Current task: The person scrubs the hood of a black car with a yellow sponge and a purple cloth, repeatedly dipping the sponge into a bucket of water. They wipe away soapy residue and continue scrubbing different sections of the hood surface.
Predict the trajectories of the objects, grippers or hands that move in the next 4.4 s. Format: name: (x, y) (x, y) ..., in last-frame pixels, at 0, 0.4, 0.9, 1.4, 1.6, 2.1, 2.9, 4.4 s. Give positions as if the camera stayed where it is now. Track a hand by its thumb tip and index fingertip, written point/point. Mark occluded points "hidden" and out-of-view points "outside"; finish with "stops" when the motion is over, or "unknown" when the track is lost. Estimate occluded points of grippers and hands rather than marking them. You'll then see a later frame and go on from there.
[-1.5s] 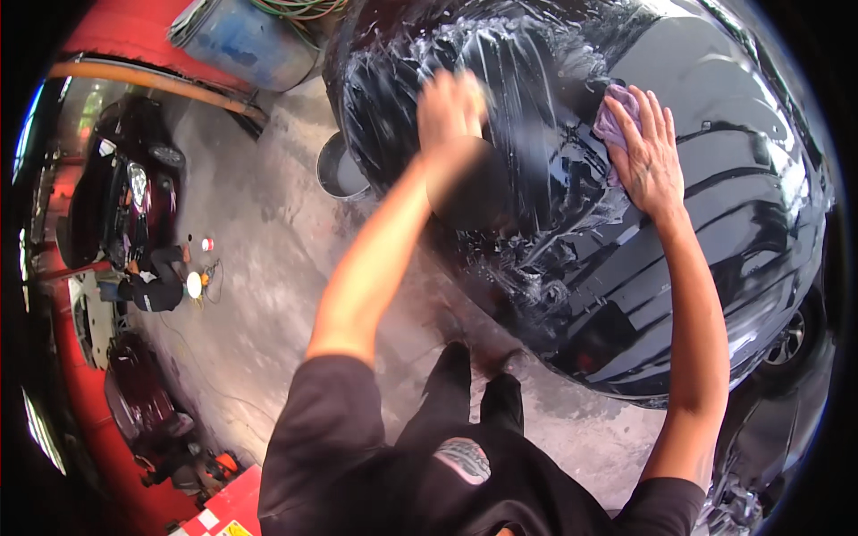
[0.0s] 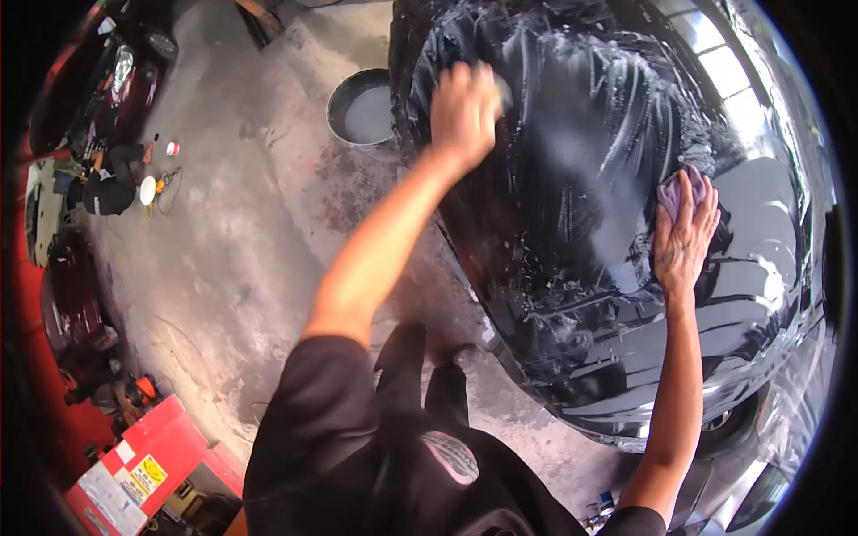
pale green sponge block: (497, 91) (504, 149) (475, 98) (475, 49) outside (467, 66) (411, 73) (442, 166)
yellow-backed sandpaper sheet: hidden (508, 172) (473, 116) hidden hidden hidden hidden hidden
purple cloth: (680, 193) (685, 204) (686, 206) (686, 209) (682, 203) (682, 202) (678, 188) (682, 181)
left hand: (493, 104)/(485, 83) (502, 152)/(500, 124) (473, 107)/(470, 81) (475, 51)/(474, 33) (479, 11)/outside (469, 80)/(460, 62) (422, 85)/(407, 76) (445, 182)/(436, 175)
right hand: (664, 205)/(684, 170) (671, 213)/(691, 179) (671, 218)/(691, 183) (669, 224)/(690, 187) (668, 221)/(687, 182) (667, 214)/(689, 179) (664, 202)/(684, 166) (669, 190)/(687, 156)

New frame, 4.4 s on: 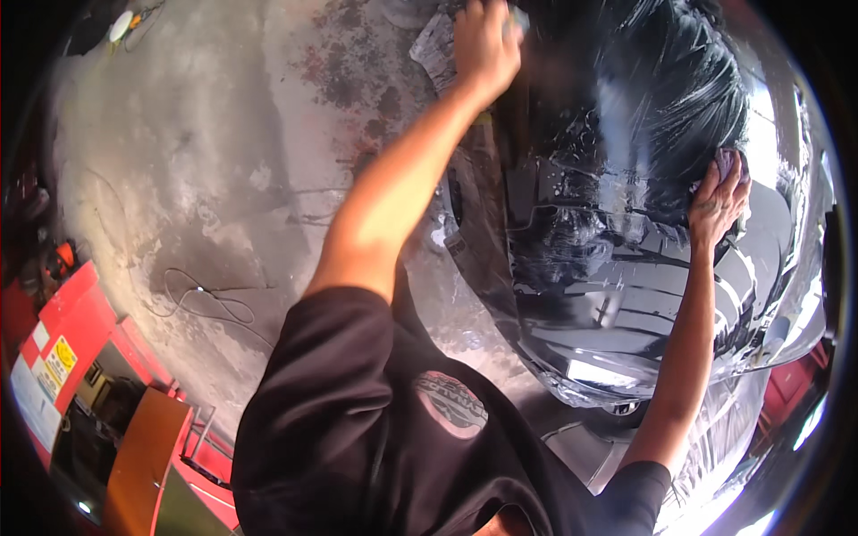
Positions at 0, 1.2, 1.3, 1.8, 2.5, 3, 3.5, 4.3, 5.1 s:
pale green sponge block: (517, 21) (553, 128) (578, 25) (594, 31) (593, 48) (565, 6) (645, 6) (754, 120) outside
yellow-backed sandpaper sheet: hidden (558, 154) hidden hidden hidden hidden (651, 7) (757, 140) (740, 108)
purple cloth: (728, 166) (729, 175) (731, 168) (729, 175) (723, 170) (725, 174) (720, 183) (725, 184) (725, 191)
left hand: (512, 37)/(506, 26) (557, 137)/(559, 109) (571, 42)/(568, 22) (579, 44)/(581, 22) (585, 54)/(582, 34) (564, 17)/outside (648, 21)/outside (741, 118)/(762, 110) outside
right hand: (715, 165)/(739, 152) (716, 171)/(740, 159) (716, 167)/(740, 154) (712, 168)/(735, 156) (708, 167)/(732, 154) (709, 173)/(735, 158) (704, 183)/(729, 171) (706, 177)/(734, 177) (709, 189)/(736, 183)

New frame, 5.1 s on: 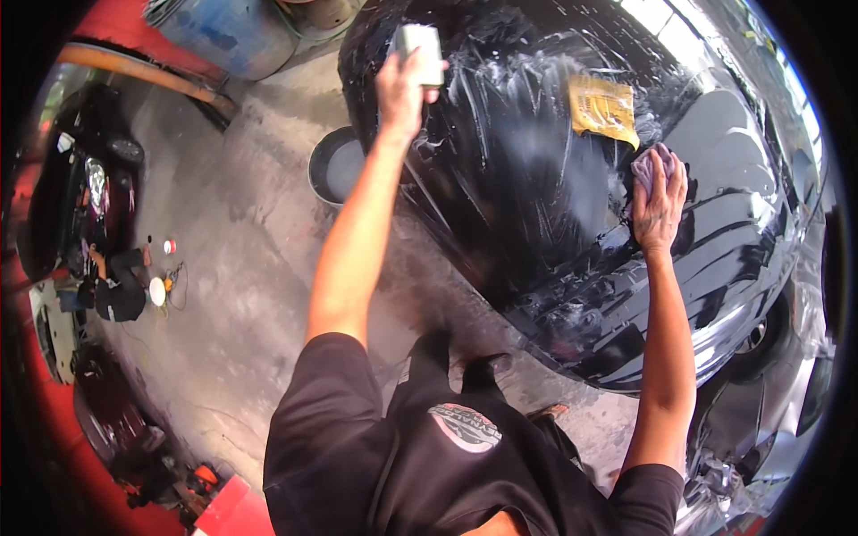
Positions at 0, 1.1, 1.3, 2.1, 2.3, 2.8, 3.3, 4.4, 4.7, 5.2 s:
pale green sponge block: (421, 54) (558, 257) (592, 320) (377, 103) (403, 134) (564, 314) (459, 246) (549, 341) (419, 205) (468, 250)
purple cloth: (652, 167) (651, 157) (652, 156) (666, 164) (663, 160) (657, 152) (671, 161) (665, 149) (670, 161) (670, 159)
left hand: (420, 50)/(427, 50) (544, 271)/(544, 247) (577, 327)/(582, 306) (376, 116)/(370, 103) (398, 145)/(391, 130) (549, 322)/(555, 304) (457, 261)/(445, 239) (539, 351)/(539, 331) (422, 225)/(409, 207) (462, 261)/(457, 242)
right hand: (640, 180)/(654, 150) (636, 164)/(651, 135) (640, 163)/(654, 134) (653, 172)/(666, 143) (649, 168)/(664, 140) (645, 157)/(660, 128) (662, 171)/(674, 143) (654, 158)/(667, 129) (659, 168)/(671, 137) (657, 166)/(673, 137)

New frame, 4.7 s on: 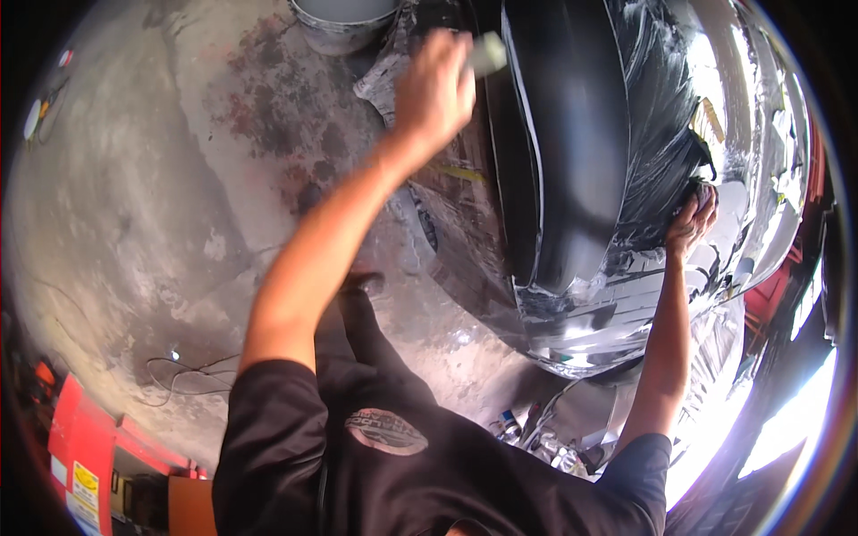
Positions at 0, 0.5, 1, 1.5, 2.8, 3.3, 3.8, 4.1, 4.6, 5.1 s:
pale green sponge block: (485, 55) (519, 141) (481, 41) (511, 212) (545, 285) (329, 192) (187, 269) (186, 177) (316, 11) outside
purple cloth: (702, 196) (702, 195) (703, 198) (703, 195) (702, 188) (698, 190) (672, 240) (669, 235) (646, 191) (642, 56)
left hand: (468, 79)/(468, 50) (497, 150)/(514, 124) (466, 67)/(470, 36) (489, 221)/(502, 188) (526, 293)/(544, 273) (326, 207)/(320, 191) (193, 260)/(188, 257) (190, 175)/(184, 172) (321, 0)/(316, 6) outside
right hand: (694, 194)/(711, 183) (693, 192)/(712, 183) (695, 197)/(712, 190) (696, 194)/(713, 184) (692, 186)/(709, 176) (686, 193)/(702, 183) (660, 231)/(683, 231) (654, 225)/(677, 224) (623, 182)/(654, 177) (608, 35)/(645, 38)

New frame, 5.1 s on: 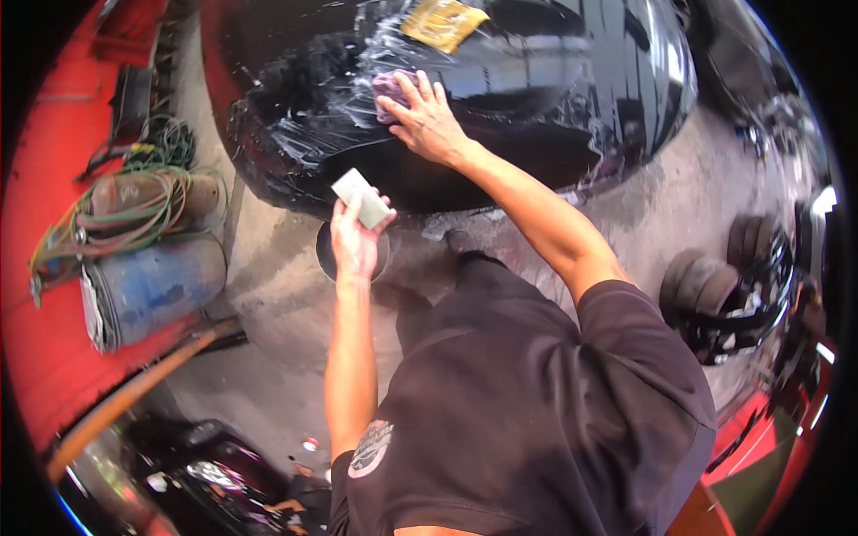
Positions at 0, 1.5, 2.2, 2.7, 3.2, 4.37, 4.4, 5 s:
pale green sponge block: (361, 197) (452, 79) (354, 213) (276, 238) (286, 238) (366, 274) (368, 267) (346, 279)
yellow-backed sandpaper sheet: (444, 23) (444, 23) (319, 183) (305, 219) (309, 235) (385, 289) (371, 298) (346, 286)
purple cloth: (395, 94) (324, 69) stops
left hand: (355, 198)/(359, 187) (345, 80)/(339, 66) (296, 183)/(307, 171) (270, 231)/(279, 219) (269, 246)/(280, 230) (355, 271)/(355, 248) (356, 272)/(356, 249) (313, 74)/(314, 47)
right hand: (393, 130)/(380, 101) (438, 93)/(449, 65) (346, 215)/(373, 187) (270, 246)/(291, 223) (281, 250)/(294, 232) (374, 280)/(389, 255) (366, 281)/(386, 256) (345, 272)/(355, 267)

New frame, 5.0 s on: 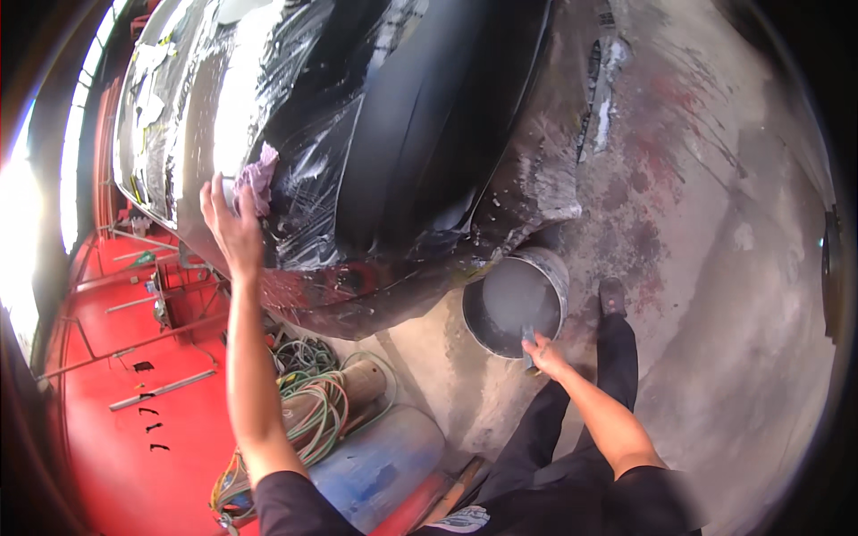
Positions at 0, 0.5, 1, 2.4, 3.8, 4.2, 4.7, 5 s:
pale green sponge block: (531, 344) (526, 330) (522, 318) (525, 307) (505, 7) (428, 158) (427, 126) outside
yellow-backed sandpaper sheet: (530, 352) (526, 336) (523, 321) (533, 308) (520, 9) (438, 161) (436, 127) outside
purple cloth: (256, 181) (242, 184) (249, 181) (251, 198) (270, 208) (271, 209) (276, 214) (285, 203)
left hand: (245, 192)/(221, 175) (235, 204)/(222, 190) (256, 198)/(237, 182) (261, 202)/(243, 190) (285, 226)/(264, 202) (283, 227)/(262, 203) (284, 233)/(265, 209) (292, 223)/(273, 197)
right hand: (521, 339)/(531, 324) (528, 300)/(530, 301) (518, 323)/(529, 310) (520, 315)/(534, 290) (499, 25)/outside (438, 160)/(435, 117) (432, 128)/(422, 85) outside

